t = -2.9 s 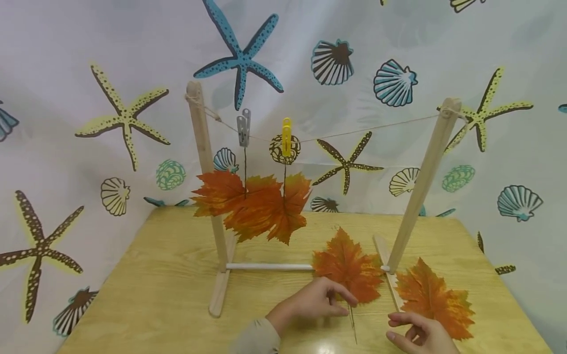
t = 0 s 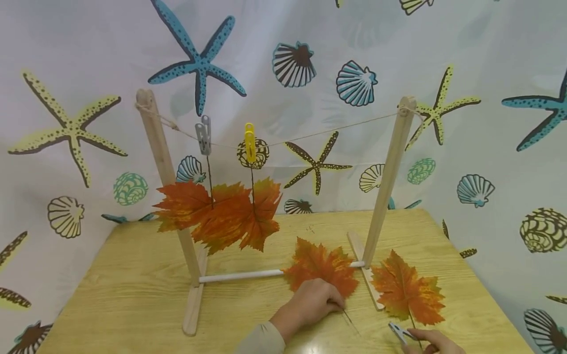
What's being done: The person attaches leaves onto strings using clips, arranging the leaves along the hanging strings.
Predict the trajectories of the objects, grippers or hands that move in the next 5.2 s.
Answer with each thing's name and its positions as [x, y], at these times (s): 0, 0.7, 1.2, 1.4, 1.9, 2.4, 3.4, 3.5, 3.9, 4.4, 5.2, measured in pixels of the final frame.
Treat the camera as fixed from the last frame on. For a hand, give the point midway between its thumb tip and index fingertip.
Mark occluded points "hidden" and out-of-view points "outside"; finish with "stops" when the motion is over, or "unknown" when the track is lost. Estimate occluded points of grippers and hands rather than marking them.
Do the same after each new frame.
orange maple leaf: [321, 266] [314, 274] [300, 272] [296, 274] [291, 289] [305, 313] [306, 307] [307, 307] [302, 285] [300, 261] [297, 237]
gray clothespin: hidden [397, 314] [388, 302] [386, 300] [381, 293] [376, 282] [349, 257] [347, 255] [341, 248] [334, 222] [312, 180]
left hand: [325, 295] [325, 296] [324, 281] [322, 278] [319, 273] [315, 266] [303, 248] [303, 245] [297, 232] [291, 216] [285, 198]

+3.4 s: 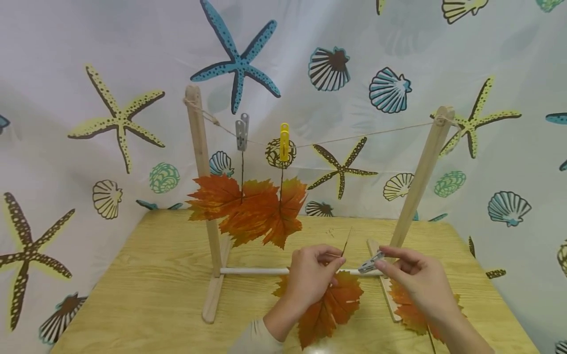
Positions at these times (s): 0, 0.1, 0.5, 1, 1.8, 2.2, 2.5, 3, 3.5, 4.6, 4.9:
orange maple leaf: [326, 307] [327, 307] [323, 285] [324, 261] [323, 238] [321, 224] [320, 221] [319, 214] [316, 209] [311, 208] [314, 219]
gray clothespin: [371, 263] [370, 260] [365, 252] [360, 226] [342, 182] [334, 165] [336, 153] [333, 133] [327, 135] [323, 143] [323, 144]
left hand: [326, 249] [325, 247] [321, 233] [316, 217] [313, 198] [310, 184] [309, 179] [307, 173] [306, 169] stops
right hand: [354, 247] [353, 245] [347, 236] [339, 212] [321, 180] [316, 162] [315, 151] [315, 129] [306, 129] [302, 138] [304, 143]

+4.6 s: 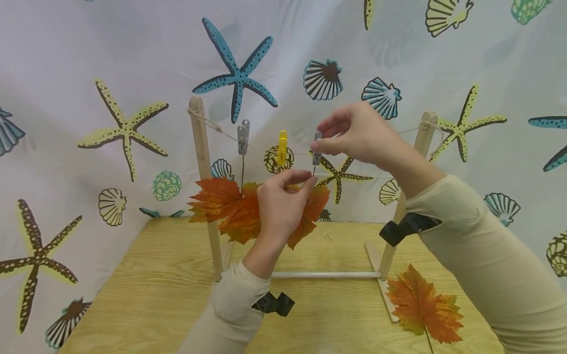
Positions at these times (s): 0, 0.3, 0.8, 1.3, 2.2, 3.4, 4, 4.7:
left hand: [298, 176] [299, 175] [301, 182] [313, 202] [317, 215] [326, 263] [327, 282] [340, 300]
right hand: [297, 143] [300, 148] [307, 147] [322, 157] [327, 201] [328, 263] [322, 290] [348, 300]

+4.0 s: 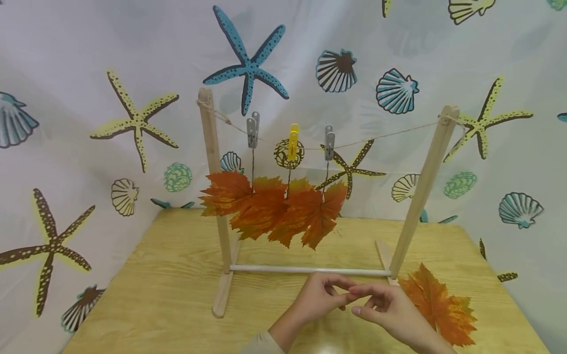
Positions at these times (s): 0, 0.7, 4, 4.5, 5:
orange maple leaf: [437, 305] [437, 305] [430, 287] [440, 295] [438, 303]
yellow clothespin: hidden outside hidden outside [479, 332]
left hand: [336, 279] [349, 297] [423, 315] [418, 312] [409, 301]
right hand: [330, 287] [356, 298] unknown

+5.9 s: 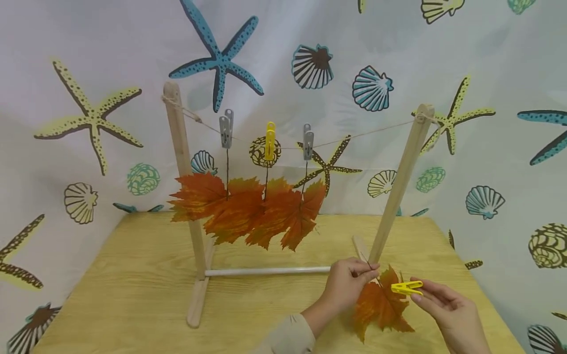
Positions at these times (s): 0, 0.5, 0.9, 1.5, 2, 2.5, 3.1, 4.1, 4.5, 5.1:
orange maple leaf: [382, 304] [364, 296] [355, 275] [344, 248] [334, 227] [332, 216] [332, 206] [332, 201] [334, 205] [332, 206]
yellow clothespin: [407, 288] [402, 269] [393, 234] [369, 188] [362, 162] [353, 142] [351, 128] [341, 139] stops
left hand: [356, 260] [349, 249] [346, 232] [336, 210] [329, 192] [327, 178] [324, 166] [321, 170] [320, 173] unknown
right hand: [384, 272] [378, 257] [368, 224] [347, 185] [339, 158] [332, 141] [331, 127] [319, 138] [318, 137] unknown

